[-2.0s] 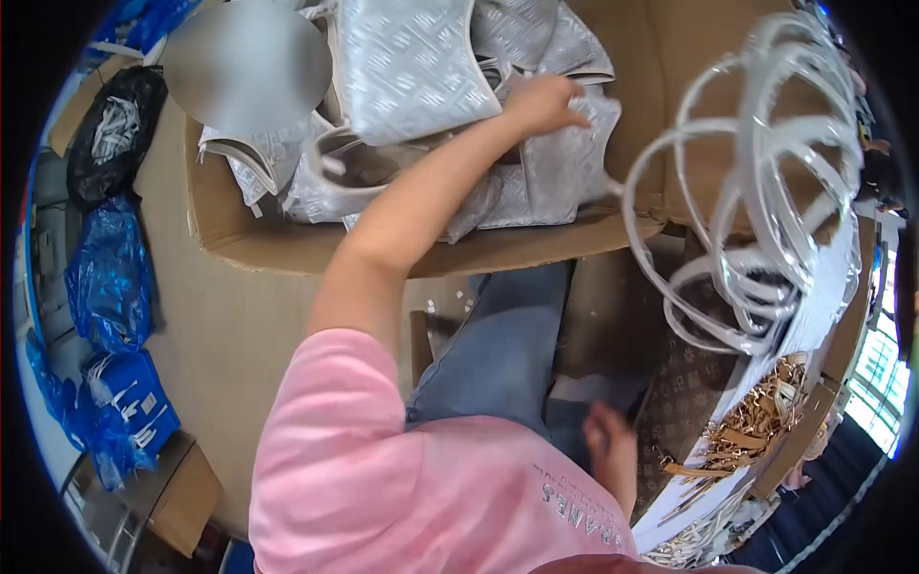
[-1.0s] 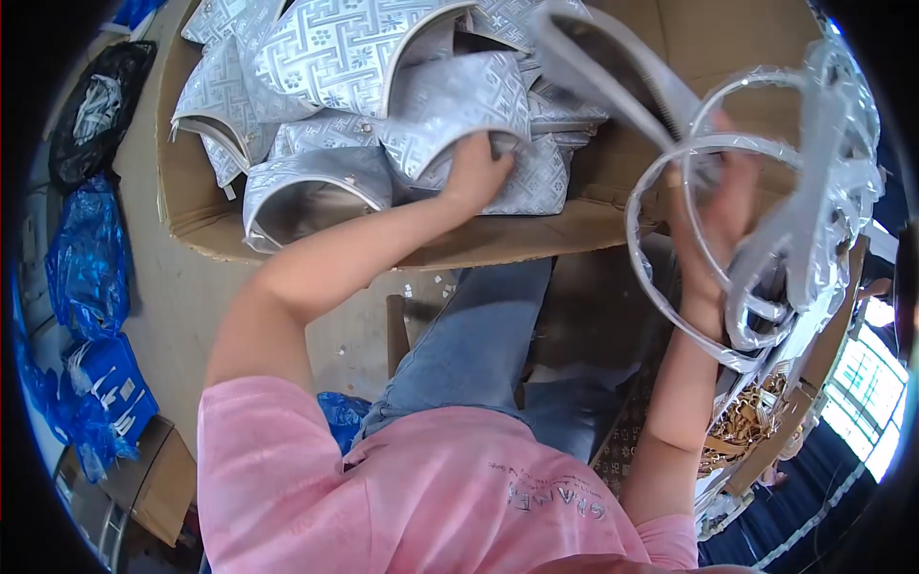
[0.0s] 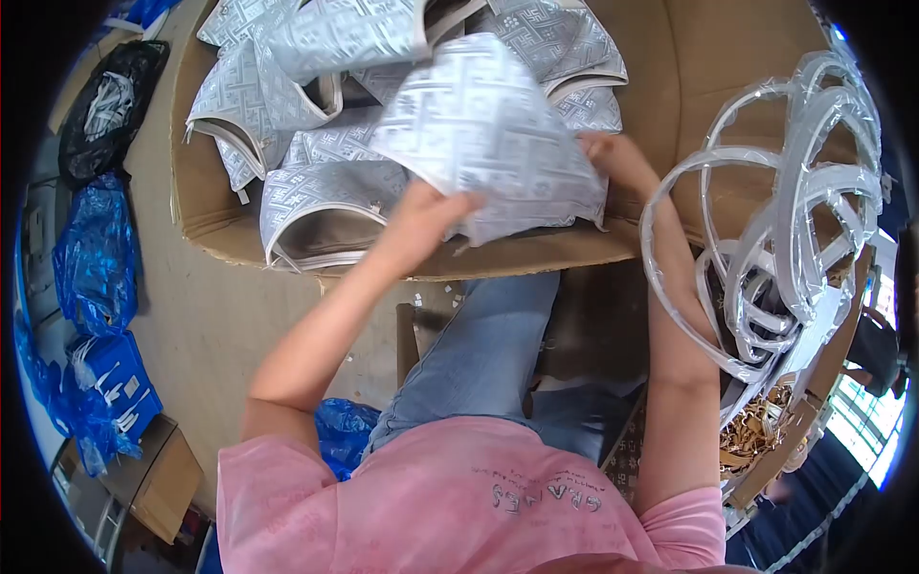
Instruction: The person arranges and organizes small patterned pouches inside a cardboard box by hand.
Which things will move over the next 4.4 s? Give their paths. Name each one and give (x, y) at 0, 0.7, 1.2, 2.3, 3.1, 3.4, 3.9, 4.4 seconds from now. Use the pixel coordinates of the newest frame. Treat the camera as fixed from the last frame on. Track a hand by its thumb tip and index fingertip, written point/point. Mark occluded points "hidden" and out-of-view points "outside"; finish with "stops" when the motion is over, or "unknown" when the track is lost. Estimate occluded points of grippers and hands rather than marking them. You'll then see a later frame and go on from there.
silver patterned pouch: (553, 40) (553, 40) (599, 59) (537, 198) stops
silver patterned pouch: (481, 136) (447, 113) (451, 108) (562, 135) stops
silver patterned pouch: hidden (403, 43) (403, 43) (403, 43) (521, 23) (497, 60) (607, 56) (611, 56)
silver patterned pouch: hidden hidden hidden (555, 21) (583, 49) (586, 82) (604, 7) (595, 11)
left hand: (477, 193)/(485, 175) (560, 187)/(566, 172) (414, 128)/(392, 81) (533, 77)/(530, 63) (478, 21)/(477, 26) (448, 21)/(455, 30) (579, 31)/(560, 27) (549, 9)/(543, 6)
right hand: (586, 145)/(586, 125) (574, 44)/(603, 16) (667, 109)/(678, 60) (596, 215)/(602, 169) (609, 58)/(637, 55) (609, 98)/(634, 89) (645, 69)/(667, 58) (647, 67)/(670, 50)

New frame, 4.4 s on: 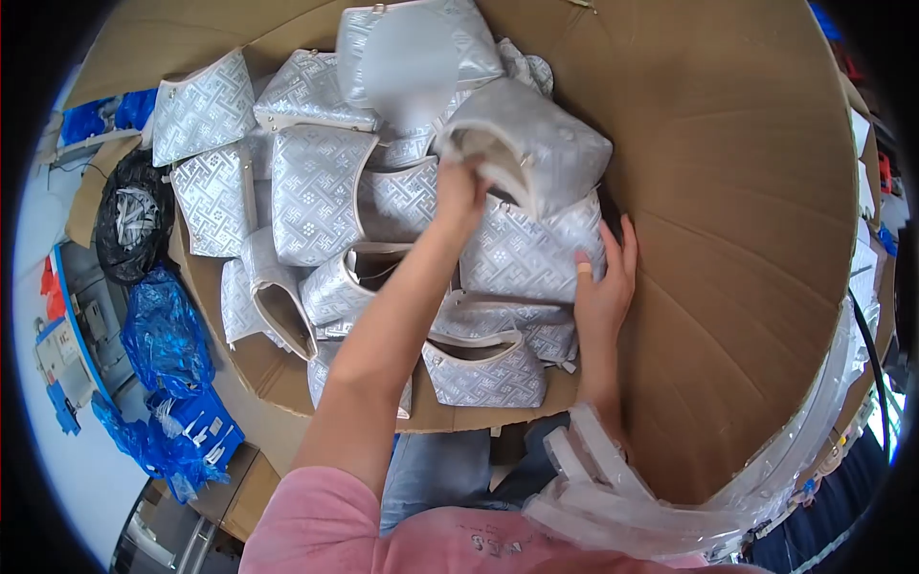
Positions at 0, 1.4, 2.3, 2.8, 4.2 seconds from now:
silver patterned pouch: (531, 251) (517, 239) stops
silver patterned pouch: (531, 143) (521, 146) (498, 106) (490, 187) (455, 133)
silver patterned pouch: (419, 50) (519, 41) (480, 29) (480, 29) (458, 21)
left hand: (479, 155)/(475, 143) (472, 50)/(469, 48) (399, 245)/(390, 225) (438, 189)/(415, 162) (434, 178)/(406, 158)
right hand: (577, 250)/(612, 214) (581, 163)/(597, 141) (565, 129)/(550, 76) (570, 222)/(515, 169) (502, 12)/outside

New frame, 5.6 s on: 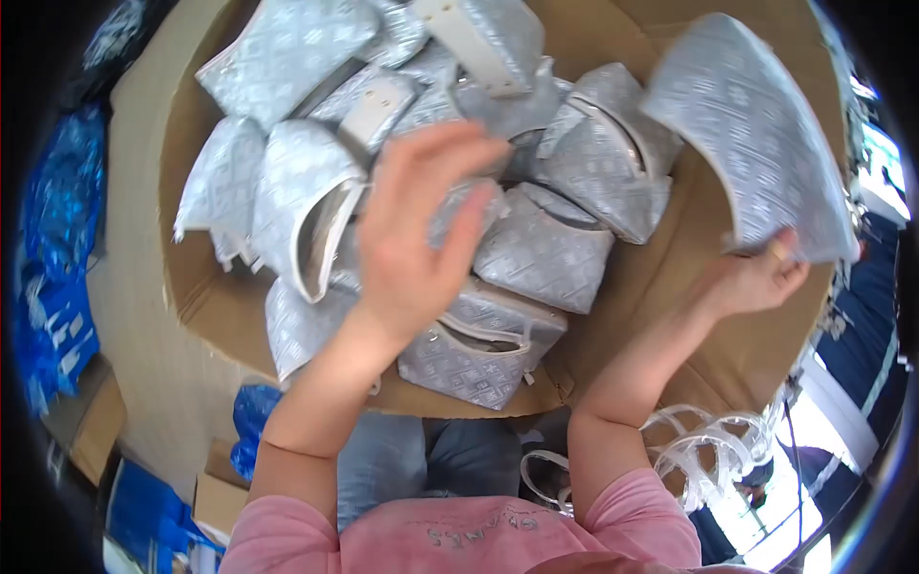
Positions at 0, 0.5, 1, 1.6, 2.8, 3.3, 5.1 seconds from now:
silver patterned pouch: (747, 136) (617, 135) stops
silver patterned pouch: (471, 212) (417, 244) (629, 230) (573, 274) (600, 276) hidden hidden
silver patterned pouch: hidden (472, 168) (472, 168) (472, 168) (449, 287) (331, 266) hidden
left hand: (482, 195)/(487, 144) (377, 280)/(378, 249) (495, 107)/(489, 101) (460, 51)/(460, 34) (384, 282)/(391, 252) (307, 306)/(301, 272) (383, 281)/(376, 260)
right hand: (783, 226)/(796, 229) (548, 238)/(590, 167) (659, 247)/(658, 234) (599, 269)/(619, 266) (557, 115)/(575, 103) (279, 55)/(284, 17) (327, 248)/(335, 230)

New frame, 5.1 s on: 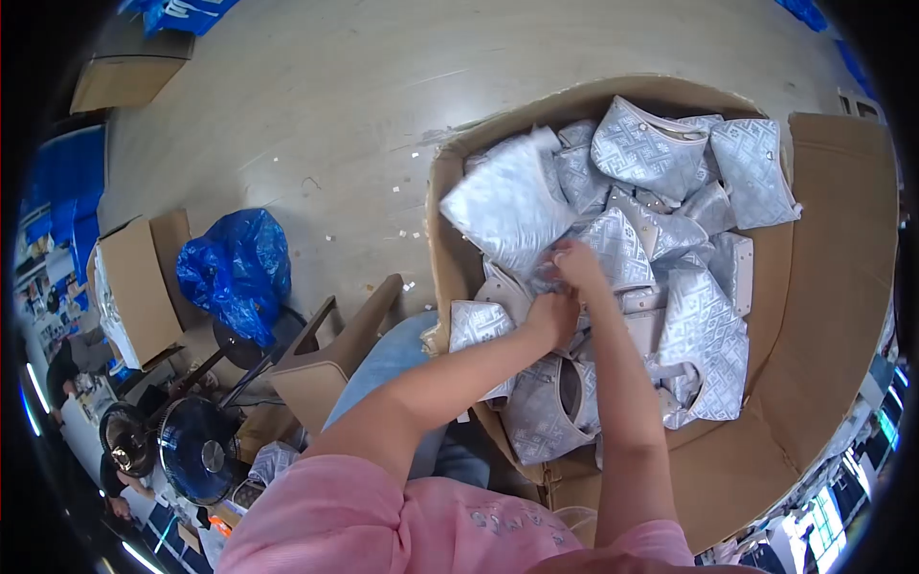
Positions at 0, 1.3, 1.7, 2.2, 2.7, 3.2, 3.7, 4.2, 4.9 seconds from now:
silver patterned pouch: (510, 201) (510, 151) stops
silver patterned pouch: hidden (589, 193) (598, 168) (591, 171) (583, 169) (561, 151) (581, 149) (586, 157) (586, 157)
left hand: (563, 317)/(569, 299) (562, 317)/(575, 284) (558, 315)/(575, 278) (560, 316)/(572, 288) (557, 313)/(576, 278) stops
right hand: (548, 253)/(557, 246) (684, 231)/(678, 216) (610, 176)/(630, 139) (551, 253)/(566, 241) (596, 146)/(588, 139) (568, 170)/(572, 155) (570, 183)/(579, 170) (658, 167)/(668, 159) (656, 161)/(672, 171)

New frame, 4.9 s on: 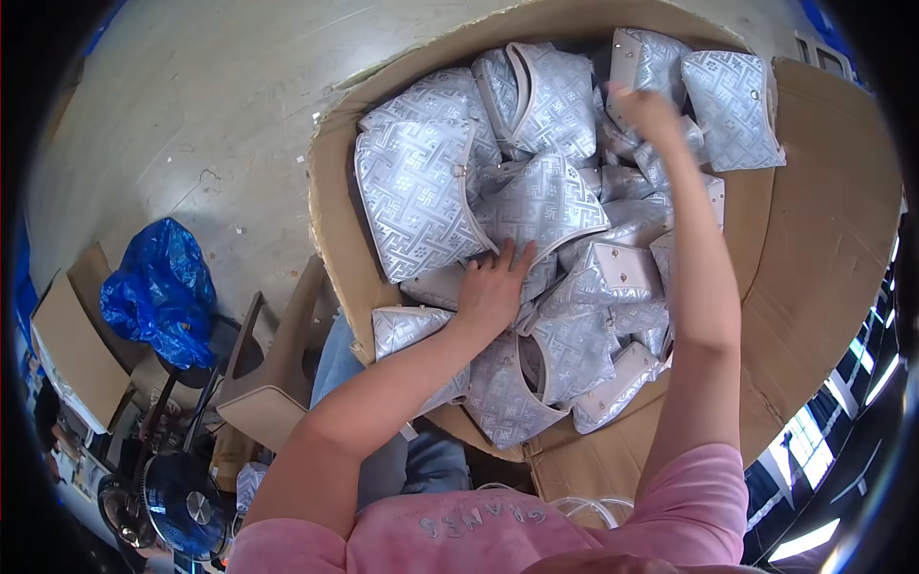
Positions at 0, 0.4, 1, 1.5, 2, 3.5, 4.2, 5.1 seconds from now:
silver patterned pouch: (732, 109) (729, 101) (521, 108) (515, 107) (515, 107) hidden hidden hidden
silver patterned pouch: (646, 72) (648, 80) (648, 80) (660, 98) (660, 157) (529, 96) stops
silver patterned pouch: hidden hidden (680, 136) (680, 136) (680, 136) (680, 136) (696, 118) (663, 116)
left hand: (507, 283)/(529, 242) (512, 281)/(530, 243) (508, 280)/(529, 243) (510, 277)/(527, 238) (516, 275)/(528, 239) (516, 271)/(531, 237) (516, 267)/(531, 236) (528, 272)/(529, 238)
right hand: (616, 93)/(634, 104) (733, 86)/(774, 102) (572, 81)/(591, 84) (669, 105)/(684, 111) (720, 142)/(712, 109) (611, 86)/(627, 92) (713, 162)/(716, 133) (668, 271)/(659, 256)

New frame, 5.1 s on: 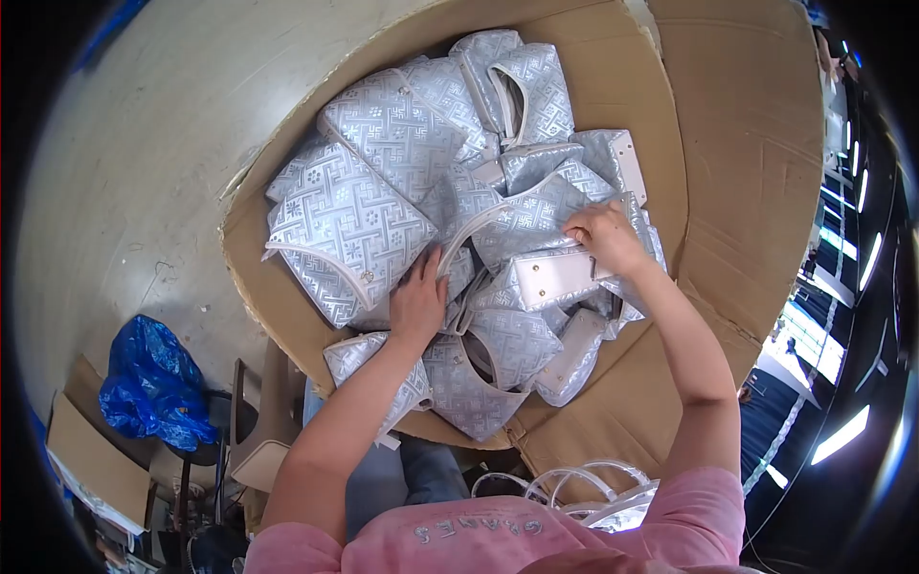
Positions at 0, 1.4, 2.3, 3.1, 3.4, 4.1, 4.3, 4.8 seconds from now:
silver patterned pouch: hidden (509, 249) (518, 230) (538, 184) (548, 199) (435, 114) stops
silver patterned pouch: hidden (649, 178) (620, 115) (584, 125) (584, 125) (584, 125) hidden hidden
silver patterned pouch: hidden hidden hidden hidden hidden (598, 241) (557, 247) hidden
left hand: (444, 279)/(435, 249) (573, 193)/(572, 148) (543, 104)/(519, 78) (509, 191)/(479, 152) (555, 182)/(555, 126) (411, 116)/(407, 94) (332, 186)/(315, 140) (464, 252)/(474, 208)
right hand: (576, 238)/(565, 225) (593, 230)/(608, 215) (619, 233)/(618, 236) (573, 209)/(597, 190) (588, 241)/(584, 232) (603, 290)/(619, 273) (532, 319)/(586, 280) (506, 258)/(520, 235)

